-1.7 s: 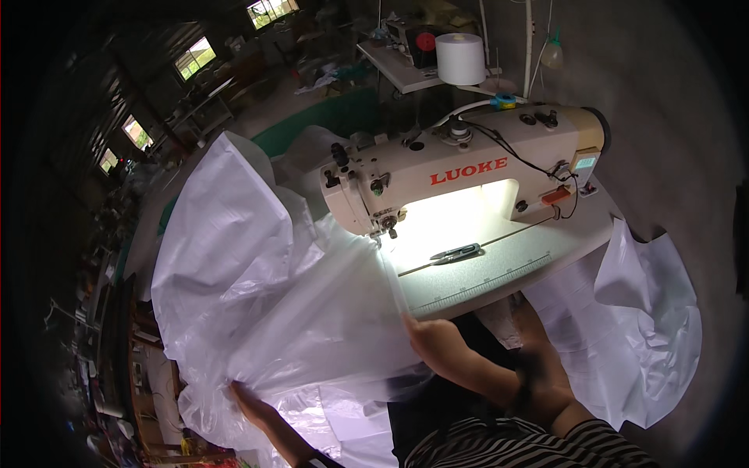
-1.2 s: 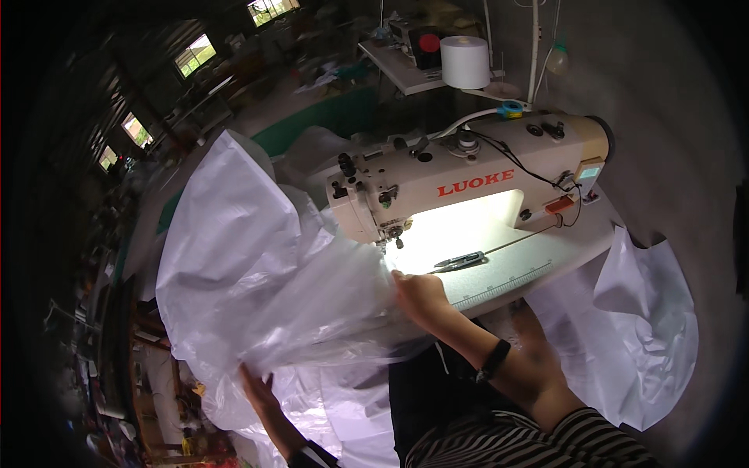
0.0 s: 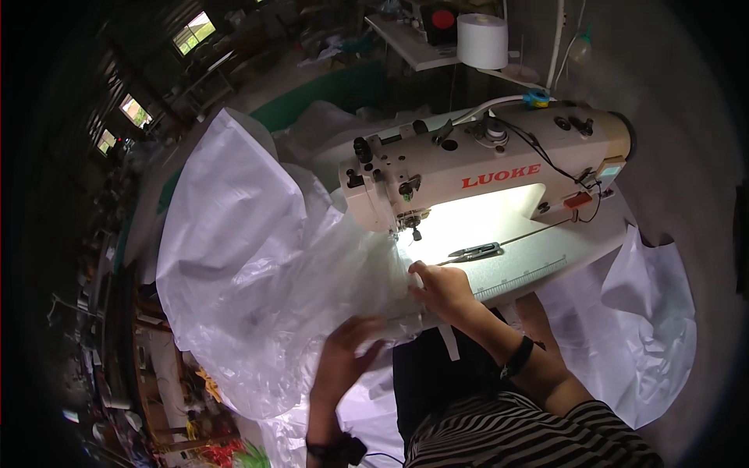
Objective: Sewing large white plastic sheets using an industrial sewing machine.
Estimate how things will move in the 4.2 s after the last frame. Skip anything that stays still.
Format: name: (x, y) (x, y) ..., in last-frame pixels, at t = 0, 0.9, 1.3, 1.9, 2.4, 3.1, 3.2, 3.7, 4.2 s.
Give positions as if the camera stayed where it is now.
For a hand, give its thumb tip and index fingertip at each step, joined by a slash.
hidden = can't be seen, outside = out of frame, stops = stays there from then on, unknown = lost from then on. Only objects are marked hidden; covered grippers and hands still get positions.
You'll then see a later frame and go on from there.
large white plastic sheet with clear liner: (275, 281) (272, 276) (274, 276) (273, 276) (272, 279) (269, 270) (265, 271) stops
left hand: (383, 345)/(382, 324) (405, 282)/(396, 261) (392, 268)/(389, 259) (409, 280)/(409, 274) (397, 293)/(405, 279) (400, 267)/(398, 254) (398, 259)/(393, 251) (394, 244)/(387, 248) (390, 243)/(381, 242)
right hand: (413, 284)/(415, 273) (405, 262)/(411, 255) (413, 281)/(419, 263) (421, 275)/(426, 275) (425, 287)/(417, 278) (411, 250)/(414, 247) (407, 251)/(409, 248) (406, 246)/(416, 243) (403, 237)/(421, 241)

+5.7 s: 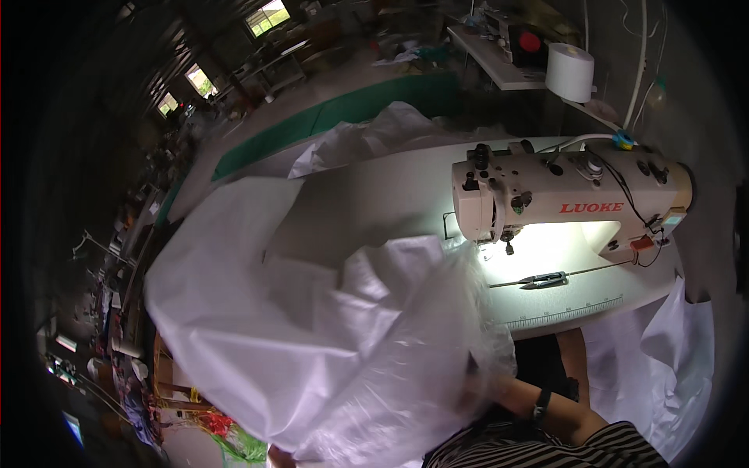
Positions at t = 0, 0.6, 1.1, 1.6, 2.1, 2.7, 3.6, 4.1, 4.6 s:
large white plastic sheet with clear liner: (334, 339) (396, 341) (409, 349) (404, 356) (408, 359) (419, 354) stops
left hand: (292, 453)/(287, 439) (329, 298)/(310, 280) (385, 324)/(382, 298) (390, 397)/(399, 386) (496, 437)/(502, 427) (512, 412)/(524, 406) (482, 336)/(499, 315) (484, 320)/(495, 303) (496, 325)/(503, 309)
right hand: (463, 375)/(447, 373) (507, 430)/(494, 415) (504, 429)/(496, 425) (505, 421)/(497, 415) (513, 415)/(504, 411) (515, 394)/(526, 362) (523, 389)/(518, 372) (523, 383)/(527, 355) (527, 388)/(528, 358)

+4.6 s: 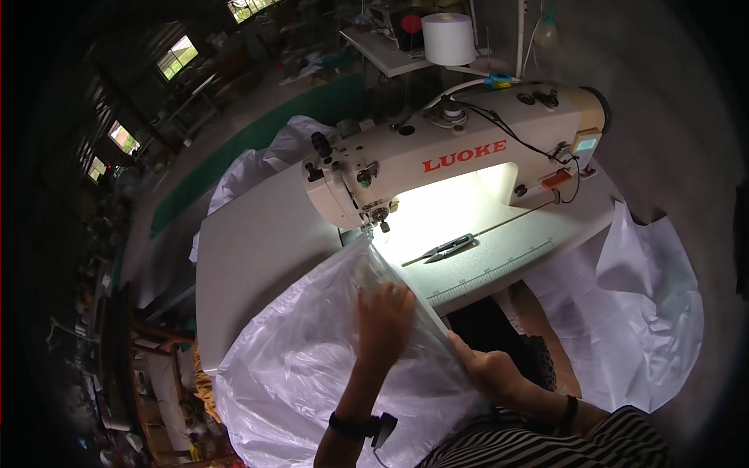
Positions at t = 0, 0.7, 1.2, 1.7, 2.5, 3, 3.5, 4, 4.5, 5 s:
large white plastic sheet with clear liner: (337, 357) (314, 339) (302, 320) (324, 336) (326, 345) (322, 342) (324, 337) (327, 337) (313, 330) (297, 319)
left hand: (408, 311)/(410, 294) (301, 278)/(282, 260) (277, 261)/(263, 244) (261, 317)/(245, 302) (378, 407)/(377, 403) (372, 423)/(368, 423) (317, 445)/(308, 444) (368, 422)/(345, 417) (275, 438)/(265, 434) (237, 381)/(229, 377)
right hand: (469, 365)/(455, 335) (423, 343)/(408, 311) (395, 327)/(395, 295) (468, 424)/(461, 419) (446, 410)/(436, 404) (447, 394)/(438, 394) (457, 389)/(454, 388) (454, 388)/(446, 352) (435, 368)/(424, 334) (391, 291)/(386, 265)

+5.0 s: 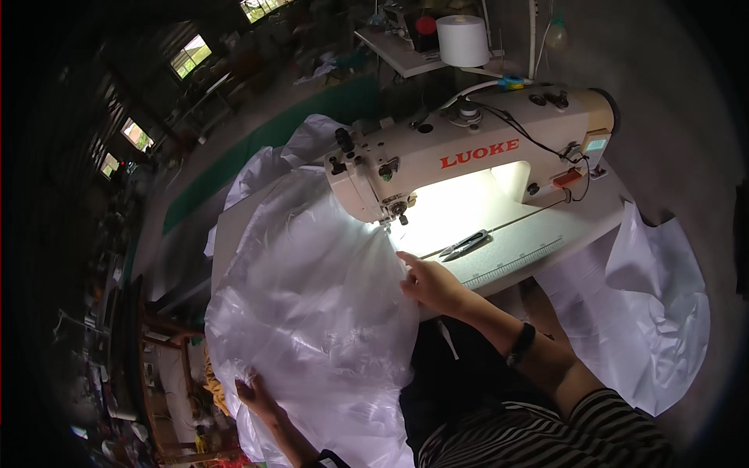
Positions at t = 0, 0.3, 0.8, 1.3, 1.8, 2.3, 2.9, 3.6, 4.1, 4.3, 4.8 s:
large white plastic sheet with clear liner: (314, 310) (308, 312) (326, 326) (333, 325) (326, 316) (298, 287) (304, 294) (293, 291) (294, 304) (292, 308) (286, 311)
black thread snips: (465, 245) (465, 245) (465, 245) (465, 245) (465, 245) (465, 245) (465, 245) (465, 245) (472, 247) (467, 234) (400, 257)
left hand: (250, 371)/(242, 366) (248, 378)/(240, 374) (271, 383)/(256, 379) (462, 396)/(460, 392) (338, 322)/(314, 303) (320, 255)/(302, 240) (399, 312)/(384, 281) (363, 244)/(347, 230) (340, 273)/(324, 258) (337, 278)/(330, 272) (322, 293)/(318, 291)
right hand: (407, 284)/(403, 259) (399, 373)/(394, 362) (483, 371)/(478, 369) (475, 375)/(468, 361) (458, 375)/(445, 345) (429, 304)/(419, 280) (433, 326)/(423, 294) (375, 268)/(376, 240) (484, 245)/(486, 241) (474, 248)/(477, 239) (406, 266)/(407, 254)

